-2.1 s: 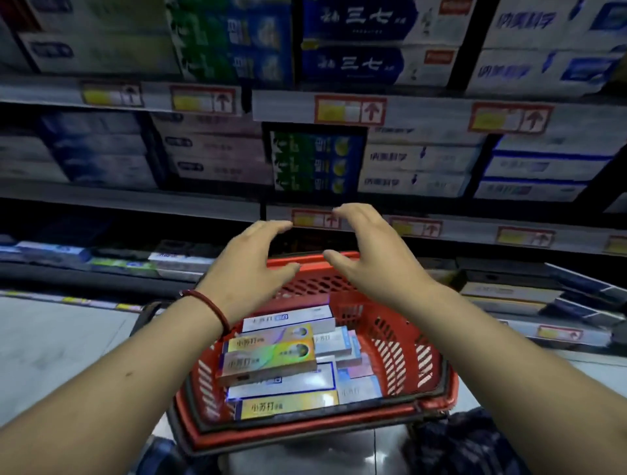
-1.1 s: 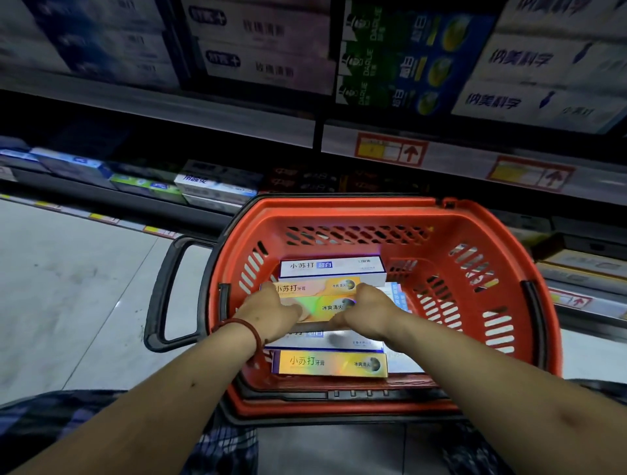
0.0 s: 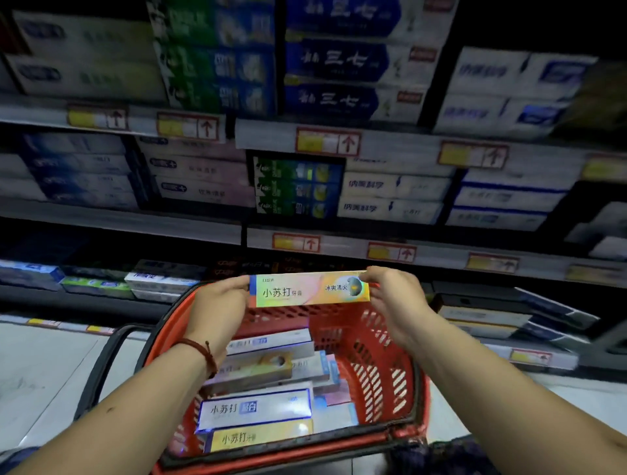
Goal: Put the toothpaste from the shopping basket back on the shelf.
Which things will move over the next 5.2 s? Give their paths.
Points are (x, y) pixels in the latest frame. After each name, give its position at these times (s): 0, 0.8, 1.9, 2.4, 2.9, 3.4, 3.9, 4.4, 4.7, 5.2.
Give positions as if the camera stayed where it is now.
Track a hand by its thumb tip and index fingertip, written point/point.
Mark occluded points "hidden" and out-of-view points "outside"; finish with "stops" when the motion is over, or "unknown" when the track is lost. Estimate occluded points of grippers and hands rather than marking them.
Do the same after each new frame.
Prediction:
yellow toothpaste box: (310, 289) (610, 144) outside outside stops
yellow toothpaste box: (251, 367) (251, 367) (251, 367) (251, 367) (251, 367) (251, 367) (254, 367) (263, 359) (271, 359) (316, 310)
left hand: (242, 303)/(265, 281) (542, 127)/(534, 110) (610, 137)/(593, 119) (487, 181)/(474, 134) (299, 264)/(296, 222) (245, 364)/(244, 334) (204, 387)/(217, 364) (237, 367)/(230, 349) (244, 354)/(234, 336) (253, 319)/(260, 307)
right hand: (357, 282)/(353, 279) outside outside (521, 163)/(544, 122) (325, 273)/(329, 224) (280, 364)/(280, 329) (292, 373)/(283, 359) (298, 353)/(295, 339) (315, 352)/(313, 337) (367, 301)/(371, 301)

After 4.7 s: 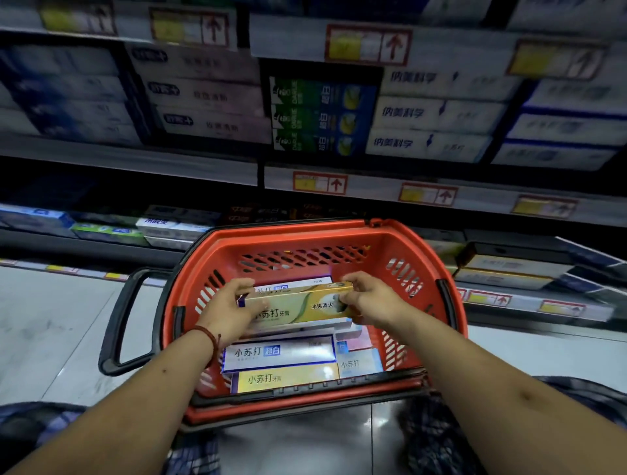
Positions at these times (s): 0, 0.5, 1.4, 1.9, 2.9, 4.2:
yellow toothpaste box: (298, 305) (360, 254) outside outside outside outside
left hand: (268, 300)/(256, 281) (279, 263)/(286, 249) (593, 95)/outside outside outside (378, 164)/(368, 103)
right hand: (343, 298)/(340, 284) (406, 245)/(410, 244) outside outside outside (415, 165)/(425, 104)

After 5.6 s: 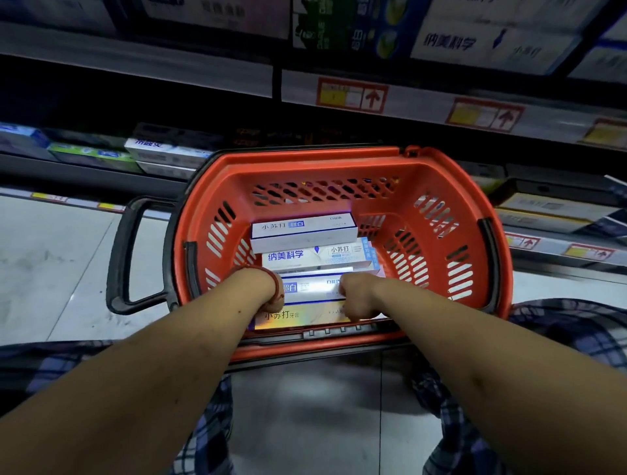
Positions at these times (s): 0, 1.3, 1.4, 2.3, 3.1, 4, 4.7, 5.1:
yellow toothpaste box: (306, 314) (338, 220) (343, 218) (346, 198) (409, 135) outside hidden outside
left hand: (268, 296)/(266, 304) (271, 230)/(272, 215) (275, 225)/(274, 211) (275, 198)/(270, 196) (295, 148)/(313, 124) outside unknown
right hand: (351, 309)/(348, 300) (392, 224)/(387, 225) (393, 223)/(388, 221) (400, 189)/(401, 201) (480, 161)/(459, 139) outside unknown

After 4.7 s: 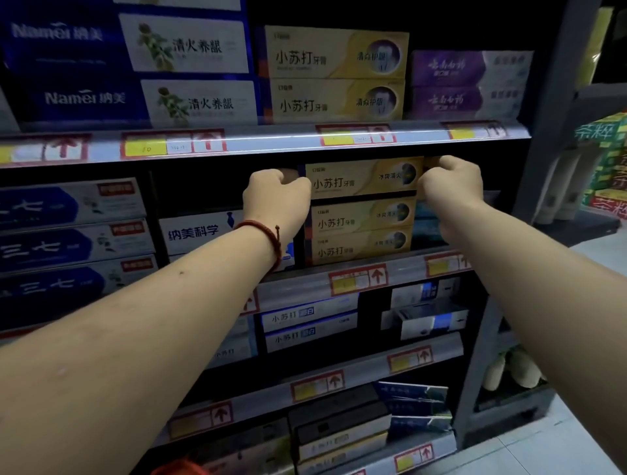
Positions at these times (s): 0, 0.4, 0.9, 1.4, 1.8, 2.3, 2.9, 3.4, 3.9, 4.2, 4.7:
left hand: (301, 183)/(304, 191) (302, 211)/(303, 225) (306, 214)/(304, 216) (170, 315)/(164, 261) outside outside outside outside outside outside outside
right hand: (425, 186)/(423, 168) (417, 215)/(410, 200) (405, 214)/(408, 198) (237, 280)/(260, 220) outside outside outside outside outside outside outside

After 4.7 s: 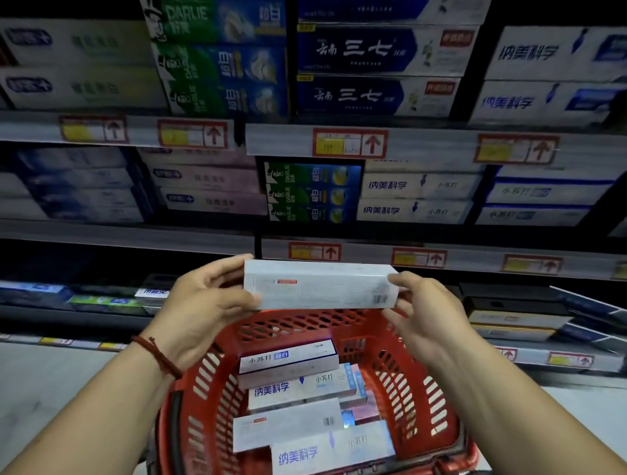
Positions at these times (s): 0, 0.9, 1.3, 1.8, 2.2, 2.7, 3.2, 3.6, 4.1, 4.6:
white toothpaste box with blue edges: (320, 284) (314, 269) (351, 268) (489, 240) (546, 226) (545, 236) stops
left hand: (258, 304)/(255, 260) (233, 258)/(247, 260) (280, 262)/(277, 258) (427, 250)/(444, 242) (508, 221)/(490, 214) (504, 240)/(494, 228) (513, 240)/(490, 216) (438, 269)/(425, 232) (311, 363)/(301, 323) (260, 377)/(250, 369)
right hand: (386, 281)/(390, 279) (383, 270)/(378, 259) (415, 272)/(421, 260) (559, 235)/(557, 223) (608, 229)/(617, 217) (590, 241)/(603, 230) (599, 242)/outside (499, 249)/(519, 206) (337, 368)/(342, 325) (313, 370)/(324, 341)

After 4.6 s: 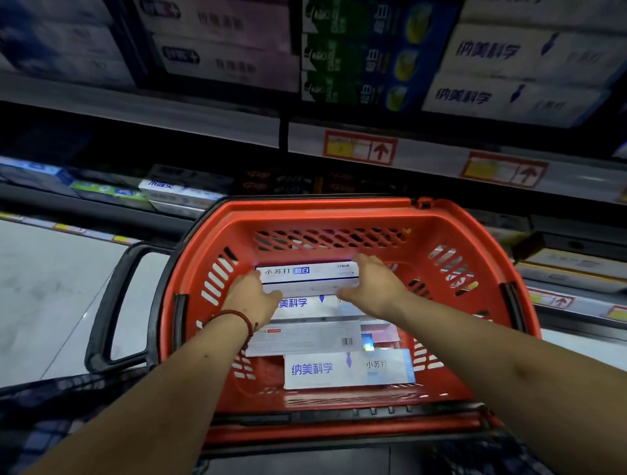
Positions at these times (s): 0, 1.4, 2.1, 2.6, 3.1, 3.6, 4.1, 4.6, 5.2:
white toothpaste box with blue edges: (307, 276) (456, 183) outside outside outside outside outside outside hidden
left hand: (277, 291)/(266, 281) (415, 191)/(435, 167) outside outside outside outside (567, 173)/(556, 126) (380, 238)/(371, 196) (295, 316)/(278, 298)
right hand: (338, 291)/(353, 262) (602, 217)/(600, 178) outside outside outside outside outside (412, 259)/(417, 200) (356, 309)/(358, 272)

